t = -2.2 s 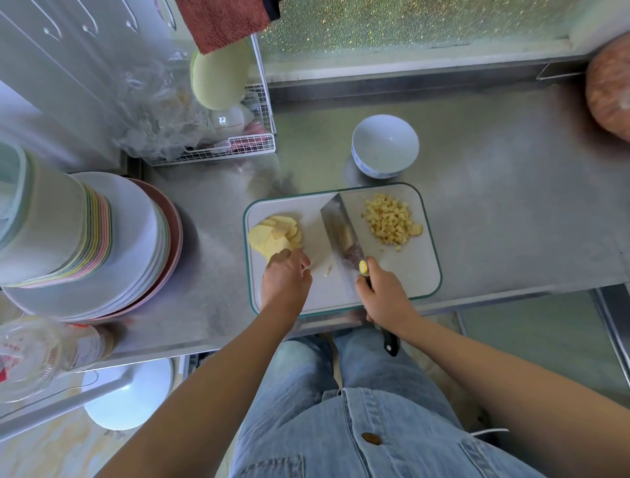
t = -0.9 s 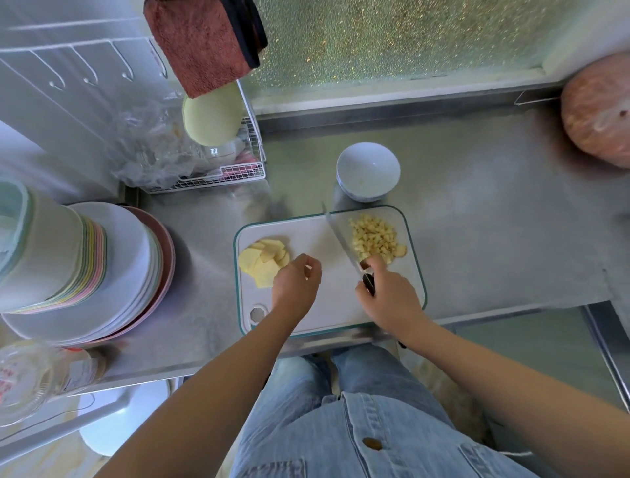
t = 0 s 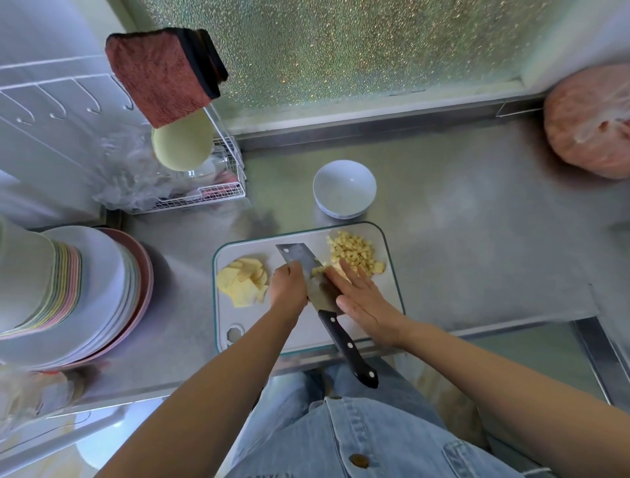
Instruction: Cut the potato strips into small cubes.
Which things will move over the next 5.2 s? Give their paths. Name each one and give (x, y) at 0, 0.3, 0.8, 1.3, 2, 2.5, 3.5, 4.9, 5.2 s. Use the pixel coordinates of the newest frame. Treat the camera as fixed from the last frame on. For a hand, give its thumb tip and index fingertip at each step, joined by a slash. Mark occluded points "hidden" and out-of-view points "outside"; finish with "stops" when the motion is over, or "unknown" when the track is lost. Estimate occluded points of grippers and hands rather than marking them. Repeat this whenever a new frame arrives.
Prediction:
cleaver with black handle: (323, 301) (319, 299) (319, 299) (315, 295) (310, 298) (295, 294) (312, 282) (308, 286) (307, 286)
left hand: (295, 265)/(305, 279) (290, 264)/(300, 276) (290, 259)/(302, 275) (278, 263)/(292, 274) (270, 268)/(285, 279) (254, 264)/(271, 278) (250, 262)/(244, 249) (227, 278)/(218, 264) (238, 296)/(235, 263)
right hand: (336, 295)/(329, 265) (323, 294)/(311, 263) (324, 277)/(325, 250) (320, 283)/(308, 254) (322, 287)/(317, 260) (289, 317)/(298, 273) (315, 293)/(313, 296) (309, 301)/(309, 302) (309, 302)/(308, 303)

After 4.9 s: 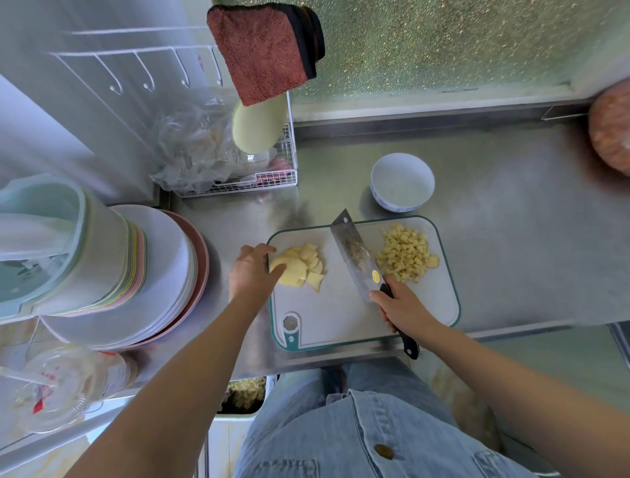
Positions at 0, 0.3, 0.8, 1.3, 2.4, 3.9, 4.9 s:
cleaver with black handle: (370, 277) (370, 277) (372, 278) (375, 281) (378, 284) (395, 291) (405, 289)
small stack of yellow potato slices: (288, 271) (289, 271) (289, 276) (330, 302) (330, 305) (353, 278) (358, 278)
left hand: (283, 266)/(272, 252) (293, 284)/(289, 252) (292, 286)/(288, 254) (338, 312)/(323, 281) (328, 298)/(322, 297) (362, 286)/(334, 268) (353, 293)/(346, 267)
right hand: (372, 292)/(371, 293) (372, 293)/(372, 294) (374, 294)/(379, 299) (377, 297)/(380, 303) (381, 300)/(389, 307) (398, 303)/(399, 307) (407, 301)/(414, 310)

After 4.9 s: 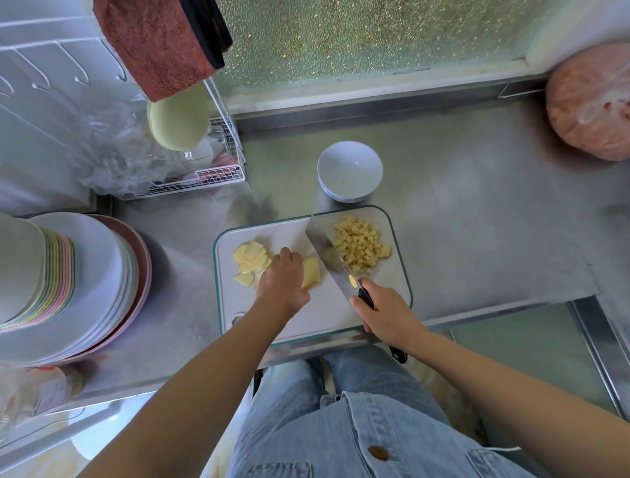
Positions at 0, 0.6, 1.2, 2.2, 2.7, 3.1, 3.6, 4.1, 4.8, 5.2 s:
cleaver with black handle: (349, 282) (346, 283) (342, 292) (335, 294) (329, 284) (328, 289) (322, 287) (322, 290) stops
small stack of yellow potato slices: (308, 273) (305, 284) (304, 280) (301, 280) (301, 281) stops
left hand: (303, 288)/(296, 262) (316, 296)/(292, 265) (314, 283)/(290, 265) (300, 280)/(288, 271) (299, 281)/(288, 273) (300, 280)/(288, 272) (299, 281)/(289, 273) (290, 280)/(287, 277) (292, 280)/(289, 278) (286, 279)/(286, 281)
right hand: (352, 295)/(359, 303) (349, 297)/(356, 303) (346, 303)/(356, 305) (344, 301)/(344, 301) (335, 291)/(338, 294) (336, 296)/(339, 298) (326, 292)/(327, 291) (331, 297)/(334, 297) (322, 295)/(325, 296) (326, 297)/(329, 299)

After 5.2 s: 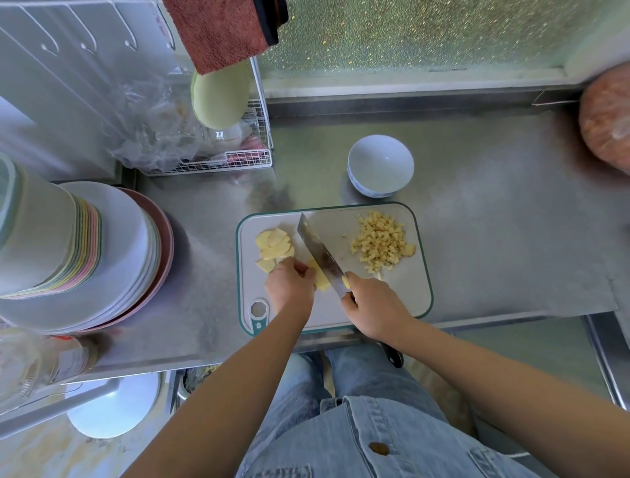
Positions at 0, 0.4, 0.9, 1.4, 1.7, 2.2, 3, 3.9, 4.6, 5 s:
cleaver with black handle: (343, 283) (339, 284) (341, 280) (339, 288) (338, 282) (343, 286) (337, 293) (345, 288) (337, 284) (329, 295)
left hand: (308, 269)/(308, 271) (306, 274)/(312, 276) (308, 273)/(312, 276) (307, 273)/(313, 276) (309, 271)/(311, 275) (310, 278)/(313, 281) (310, 278)/(312, 281) (316, 276)/(321, 280) (308, 254)/(309, 261) (296, 260)/(301, 267)
right hand: (351, 290)/(354, 292) (345, 291)/(345, 290) (347, 287)/(351, 289) (345, 295)/(349, 297) (344, 291)/(348, 294) (352, 295)/(357, 298) (343, 302)/(348, 304) (351, 296)/(357, 297) (347, 305)/(356, 300) (325, 277)/(329, 274)

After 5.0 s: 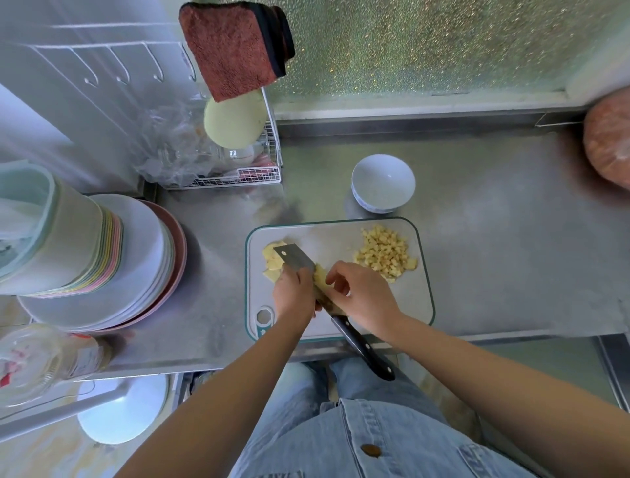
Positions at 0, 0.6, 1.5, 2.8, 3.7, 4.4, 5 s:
cleaver with black handle: (330, 306) (305, 298) (377, 261) (368, 277) (360, 278) (351, 283) (346, 286)
small stack of yellow potato slices: (323, 280) (327, 279) (335, 285) (331, 279) stops
left hand: (299, 271)/(304, 277) (267, 265)/(273, 273) (316, 296)/(334, 275) (336, 284)/(327, 261) (334, 287)/(325, 267) (325, 293)/(326, 288) (326, 292)/(325, 289)
right hand: (326, 288)/(330, 285) (329, 261)/(333, 264) (388, 287)/(391, 287) (377, 295)/(375, 293) (363, 290)/(369, 291) (355, 294)/(357, 289) (350, 297)/(352, 287)

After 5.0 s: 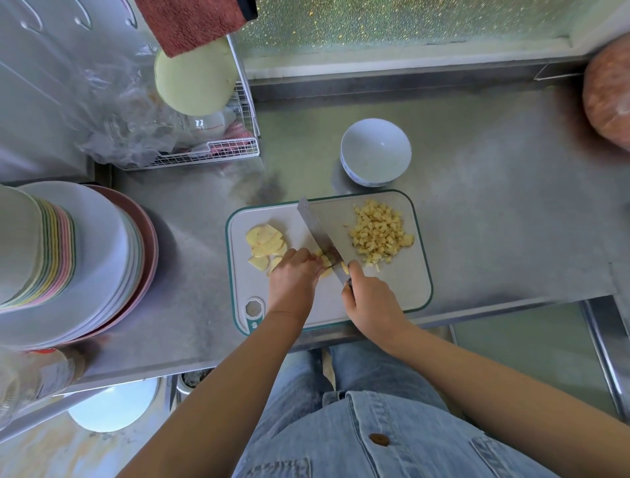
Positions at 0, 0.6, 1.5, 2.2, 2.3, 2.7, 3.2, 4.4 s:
left hand: (319, 277)/(318, 274) (318, 277)/(315, 275) (315, 274)/(312, 262) (310, 279)/(310, 274) (311, 279)/(309, 275) (311, 279)/(310, 273) (310, 278)/(309, 274) (306, 281)/(304, 280)
right hand: (346, 282)/(347, 270) (350, 283)/(351, 277) (349, 281)/(350, 276) (343, 286)/(343, 273) (346, 284)/(347, 273) (348, 288)/(350, 284) (340, 290)/(339, 276) (341, 291)/(343, 285)

